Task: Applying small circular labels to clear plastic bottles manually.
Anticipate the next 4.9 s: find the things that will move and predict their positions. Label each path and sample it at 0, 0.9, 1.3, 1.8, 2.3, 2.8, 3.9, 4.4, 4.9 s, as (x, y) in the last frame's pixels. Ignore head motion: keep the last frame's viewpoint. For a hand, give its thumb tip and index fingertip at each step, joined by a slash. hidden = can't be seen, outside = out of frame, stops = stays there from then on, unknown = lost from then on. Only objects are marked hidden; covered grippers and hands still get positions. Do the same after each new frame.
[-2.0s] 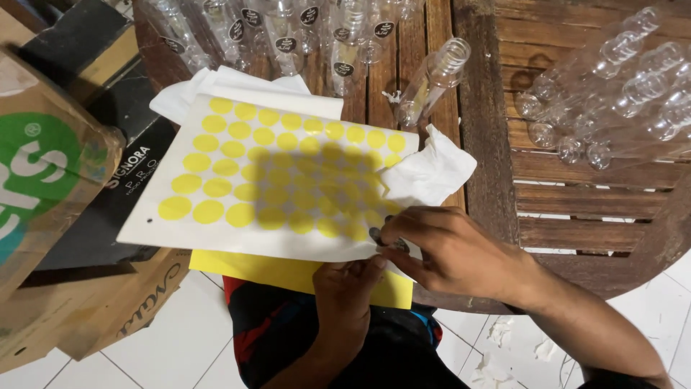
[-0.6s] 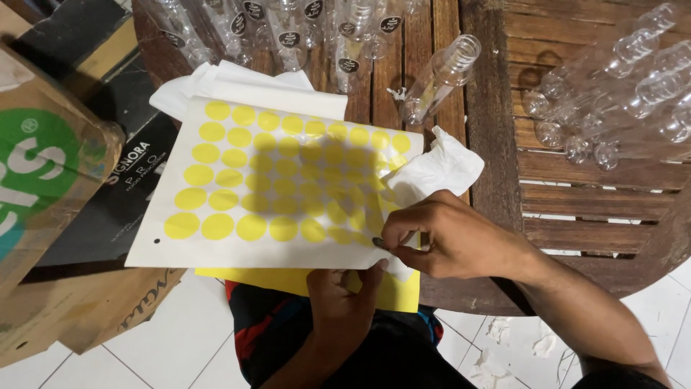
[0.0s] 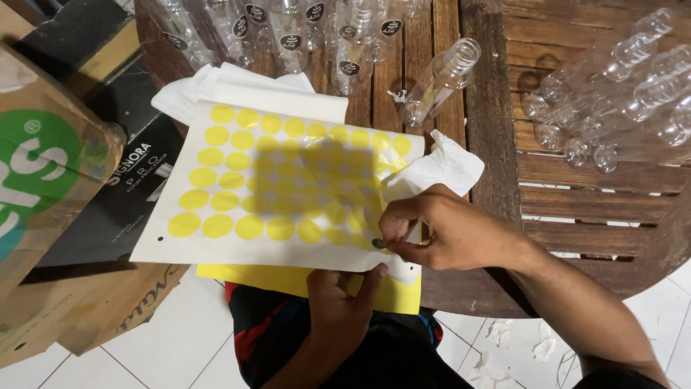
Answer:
white sticker sheet with yellow circles: (283, 187) (299, 198) stops
round black label: (380, 244) (381, 223) (379, 233) (415, 176) (508, 90) (522, 89) (482, 106) (476, 108) (476, 102)
clear plastic bottle: (439, 83) (439, 83) (439, 83) (439, 83) (433, 84) (429, 94) (420, 105) (418, 105) (424, 87)
left hand: (382, 264)/(381, 258) (376, 251)/(377, 250) (375, 236)/(373, 238) (407, 187)/(399, 182) (440, 117)/(413, 59) (415, 88)/(445, 57) (404, 90)/(441, 67) (401, 91)/(439, 68) (417, 89)/(431, 58)
right hand: (392, 244)/(392, 246) (411, 233)/(407, 241) (396, 254)/(405, 260) (448, 168)/(479, 170) (538, 90)/(594, 93) (554, 87)/(613, 85) (510, 104)/(560, 95) (502, 108)/(548, 96) (502, 100)/(547, 89)

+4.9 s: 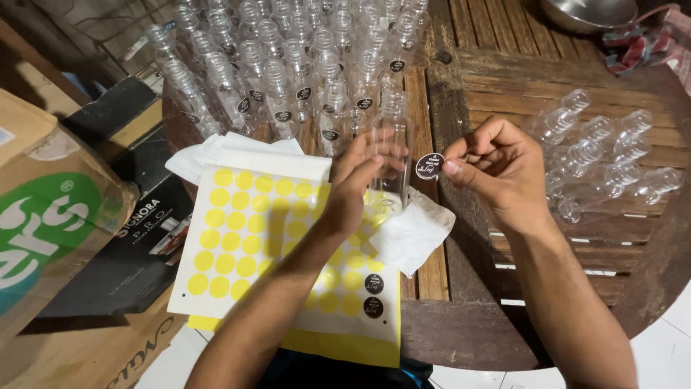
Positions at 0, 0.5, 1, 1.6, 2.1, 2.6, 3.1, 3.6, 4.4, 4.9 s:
round black label: (430, 166) (428, 164) (424, 166) (426, 165) (439, 149) (440, 146) (436, 153) (404, 167) (400, 164) (399, 164)
clear plastic bottle: (389, 155) (370, 158) (367, 160) (375, 157) (390, 126) (388, 134) (392, 138) (399, 150) stops
left hand: (380, 157)/(393, 133) (355, 156)/(372, 132) (354, 158)/(372, 137) (363, 153)/(379, 129) (390, 141)/(384, 112) (383, 142)/(384, 116) (376, 136)/(388, 114) (379, 148)/(389, 128) (378, 157)/(384, 132) (377, 158)/(382, 133)
right hand: (447, 165)/(479, 157) (443, 162)/(472, 153) (437, 165)/(463, 158) (441, 161)/(465, 159) (453, 151)/(476, 153) (452, 144)/(471, 147) (448, 149)/(462, 150) (419, 168)/(442, 159) (413, 164)/(443, 159) (411, 166)/(442, 160)

